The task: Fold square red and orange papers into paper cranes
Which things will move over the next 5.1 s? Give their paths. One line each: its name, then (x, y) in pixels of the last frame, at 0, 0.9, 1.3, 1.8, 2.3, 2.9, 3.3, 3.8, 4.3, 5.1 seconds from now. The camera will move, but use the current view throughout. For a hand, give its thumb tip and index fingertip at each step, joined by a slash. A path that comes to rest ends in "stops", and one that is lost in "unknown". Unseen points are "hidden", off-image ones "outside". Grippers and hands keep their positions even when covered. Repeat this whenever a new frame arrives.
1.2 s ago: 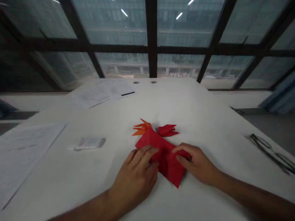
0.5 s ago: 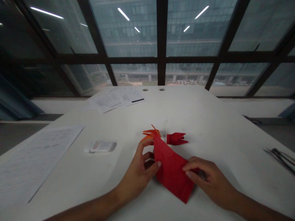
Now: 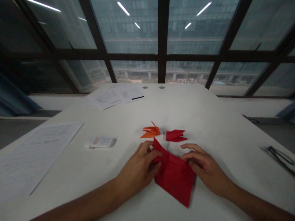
red origami paper sheet: (174, 174) (171, 172) (168, 163) (169, 163) (170, 162) (171, 168) (172, 171) (167, 151) (171, 176) (164, 165)
left hand: (157, 162)/(163, 158) (167, 190)/(170, 165) (167, 187)/(169, 169) (164, 173)/(173, 162) (168, 176)/(173, 165) (166, 177)/(167, 148) (164, 176)/(167, 157) (159, 152)/(152, 134) (172, 172)/(172, 170) (169, 164)/(168, 158)
right hand: (190, 162)/(181, 163) (197, 194)/(174, 171) (184, 174)/(181, 175) (183, 171)/(174, 169) (185, 168)/(177, 163) (185, 165)/(182, 163) (184, 172)/(180, 161) (184, 162)/(182, 160) (179, 173)/(177, 151) (175, 175)/(168, 157)

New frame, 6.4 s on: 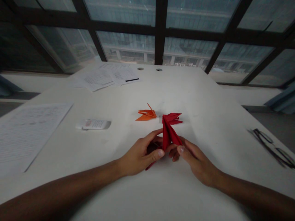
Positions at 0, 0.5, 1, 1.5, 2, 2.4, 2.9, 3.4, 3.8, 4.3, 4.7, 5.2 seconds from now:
red origami paper sheet: (168, 136) (169, 137) (170, 137) (169, 143) (168, 150) (164, 148) (164, 150) stops
left hand: (165, 151)/(168, 132) (164, 149)/(168, 131) (165, 153)/(170, 134) (163, 159)/(168, 130) (160, 149)/(163, 127) (153, 143)/(159, 127) (149, 150)/(159, 144) (157, 150)/(168, 140) (157, 150)/(167, 139) (159, 155)/(167, 141) (159, 155)/(166, 141) (160, 157)/(167, 145)
right hand: (176, 146)/(166, 141) (178, 144)/(170, 149) (185, 139)/(170, 151) (176, 143)/(168, 139) (172, 149)/(173, 147) (181, 144)/(174, 139) (180, 148)/(170, 143) (175, 152)/(170, 139) (180, 145)/(172, 142) (177, 149)/(172, 148) (178, 144)/(173, 144) (178, 142)/(171, 142)

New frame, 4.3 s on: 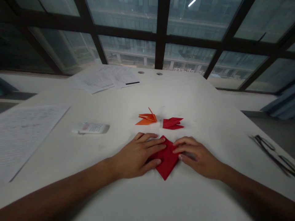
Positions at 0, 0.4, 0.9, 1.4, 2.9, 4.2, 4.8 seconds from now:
red origami paper sheet: (165, 158) (166, 158) (167, 158) (166, 157) (166, 150) (165, 151) (164, 154)
left hand: (159, 162)/(168, 147) (160, 162)/(167, 147) (161, 165)/(169, 152) (161, 163)/(165, 150) (154, 152)/(163, 152) (157, 151)/(167, 145) (159, 153)/(165, 138)
right hand: (179, 156)/(174, 155) (179, 150)/(174, 150) (180, 149)/(173, 148) (182, 163)/(171, 152) (174, 184)/(167, 172) (174, 184)/(163, 170) (173, 190)/(163, 178)

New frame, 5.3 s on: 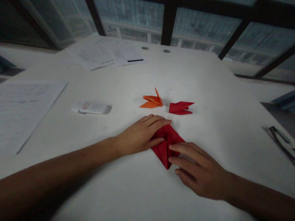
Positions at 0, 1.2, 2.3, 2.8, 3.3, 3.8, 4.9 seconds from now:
red origami paper sheet: (167, 144) (165, 153) (164, 158) (168, 153) (169, 152) (169, 154) (179, 149)
left hand: (162, 140)/(171, 124) (165, 145)/(172, 135) (167, 147)/(164, 147) (169, 151)/(162, 141) (167, 152)/(173, 138) (168, 153)/(172, 139) (174, 138)/(158, 145)
right hand: (179, 170)/(171, 161) (175, 145)/(175, 144) (176, 157)/(171, 154) (178, 145)/(176, 143) (177, 146)/(174, 138) (180, 146)/(183, 148) (182, 137)/(188, 145)

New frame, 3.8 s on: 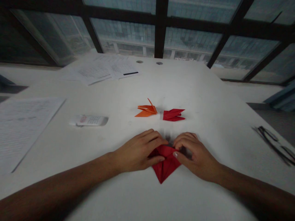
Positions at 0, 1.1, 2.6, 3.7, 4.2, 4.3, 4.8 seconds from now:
red origami paper sheet: (165, 161) (173, 155) (163, 145) (173, 147) (175, 147) (175, 148) (171, 144)
left hand: (164, 160)/(167, 147) (167, 145)/(153, 153) (159, 139)/(165, 135) (166, 155)/(164, 145) (160, 155)/(166, 145) (161, 154)/(166, 144) (158, 148)/(159, 150)
right hand: (175, 153)/(178, 154) (176, 143)/(182, 151) (171, 156)/(172, 150) (178, 143)/(176, 149) (179, 140)/(176, 147) (179, 140)/(177, 150) (183, 140)/(182, 152)

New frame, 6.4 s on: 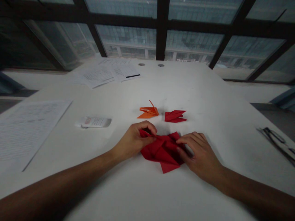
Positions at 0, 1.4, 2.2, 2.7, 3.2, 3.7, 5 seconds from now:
red origami paper sheet: (163, 151) (165, 160) (164, 150) (163, 149) (164, 152) (161, 150) (163, 149)
left hand: (157, 140)/(155, 137) (156, 138)/(153, 136) (148, 132)/(147, 128) (151, 131)/(149, 128) (155, 138)/(153, 128) (151, 136)/(153, 127) (153, 134)/(155, 128)
right hand: (179, 148)/(177, 146) (177, 160)/(167, 155) (180, 154)/(171, 151) (178, 155)/(170, 151) (187, 157)/(174, 150) (176, 167)/(167, 160) (176, 166)/(167, 159)

